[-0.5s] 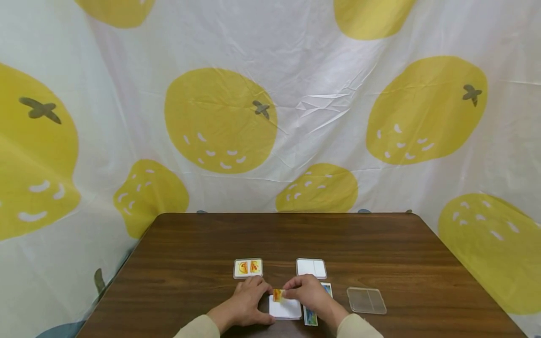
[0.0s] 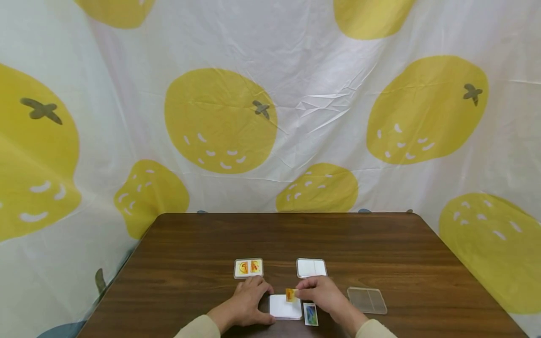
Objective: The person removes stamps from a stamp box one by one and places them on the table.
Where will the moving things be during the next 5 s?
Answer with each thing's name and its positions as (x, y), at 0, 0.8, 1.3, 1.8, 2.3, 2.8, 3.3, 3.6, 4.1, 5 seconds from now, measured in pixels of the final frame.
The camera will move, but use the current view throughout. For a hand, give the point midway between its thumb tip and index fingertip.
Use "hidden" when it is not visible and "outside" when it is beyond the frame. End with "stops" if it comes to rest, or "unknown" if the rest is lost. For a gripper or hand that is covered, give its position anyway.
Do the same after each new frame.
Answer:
yellow-orange stamp: (291, 295) (315, 300) (327, 308) (325, 311) stops
right hand: (297, 285) (320, 290) (330, 296) (329, 299) (329, 297) (329, 295) (329, 293) (333, 289) (349, 282) (370, 288)

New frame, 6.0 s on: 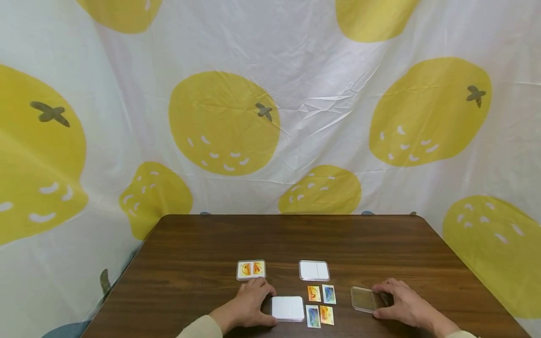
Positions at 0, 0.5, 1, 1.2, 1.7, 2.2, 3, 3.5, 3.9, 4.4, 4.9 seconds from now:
clear plastic box lid: (369, 300) (362, 298) (345, 294) (337, 294) (313, 293) (298, 294) (289, 299) (287, 306) stops
left hand: (280, 302) (278, 300) (279, 293) (280, 290) (287, 284) (290, 286) (283, 291) (280, 297) stops
right hand: (369, 294) (361, 291) (344, 287) (337, 286) (317, 287) (303, 286) (297, 292) (296, 297) (295, 299) stops

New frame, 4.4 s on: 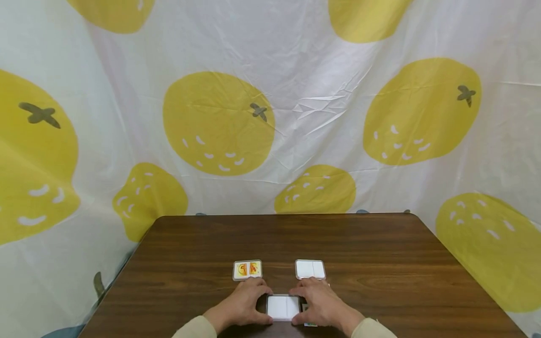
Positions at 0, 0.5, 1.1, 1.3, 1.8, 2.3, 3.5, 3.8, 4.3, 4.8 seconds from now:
right hand: (292, 299) (292, 300) (292, 300) (292, 300) (292, 300) (292, 300) (290, 294) (292, 289) (287, 278) (280, 271)

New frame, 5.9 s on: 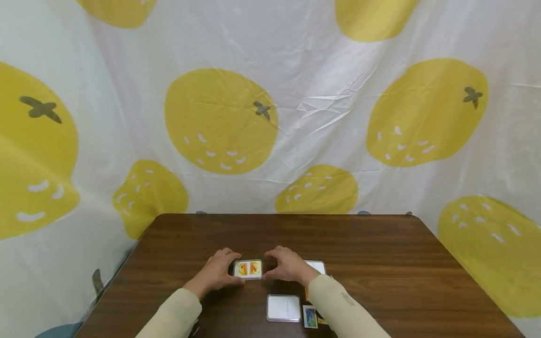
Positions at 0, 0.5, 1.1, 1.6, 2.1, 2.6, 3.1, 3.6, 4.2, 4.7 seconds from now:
clear plastic box lid: (249, 269) (248, 269) (248, 269) (249, 269) (249, 269) (250, 270) (250, 271) (249, 269) (244, 267) (232, 264)
left hand: (248, 263) (248, 263) (249, 265) (249, 266) (249, 265) (249, 266) (249, 266) (249, 266) (243, 262) (232, 260)

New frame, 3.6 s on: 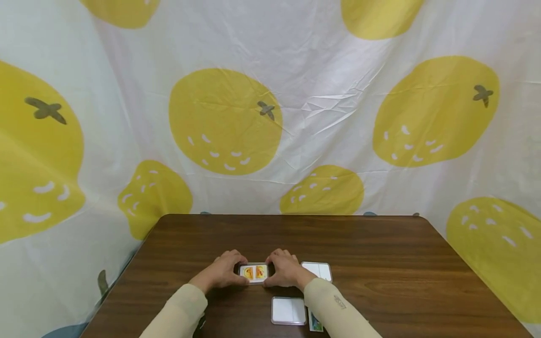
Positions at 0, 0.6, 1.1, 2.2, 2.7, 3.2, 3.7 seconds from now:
clear plastic box lid: (253, 271) (248, 269) (237, 266) (211, 271) stops
left hand: (253, 267) (247, 263) (236, 261) (212, 267) (213, 266) (221, 261) (232, 257)

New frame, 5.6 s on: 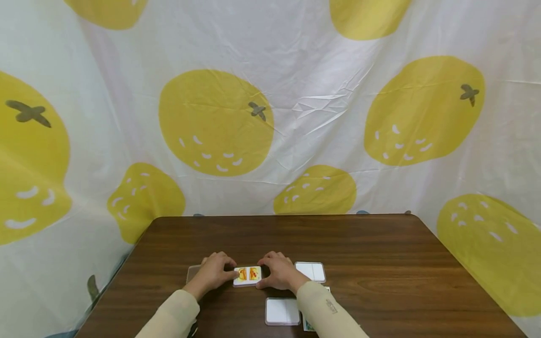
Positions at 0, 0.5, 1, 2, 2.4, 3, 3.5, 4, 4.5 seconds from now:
yellow-orange stamp: (242, 274) (241, 272) (242, 271) (239, 267) (237, 269) (235, 276) (232, 285) (233, 295) (232, 299)
left hand: (243, 266) (243, 265) (243, 263) (240, 260) (237, 262) (236, 267) (234, 276) (233, 286) (234, 286)

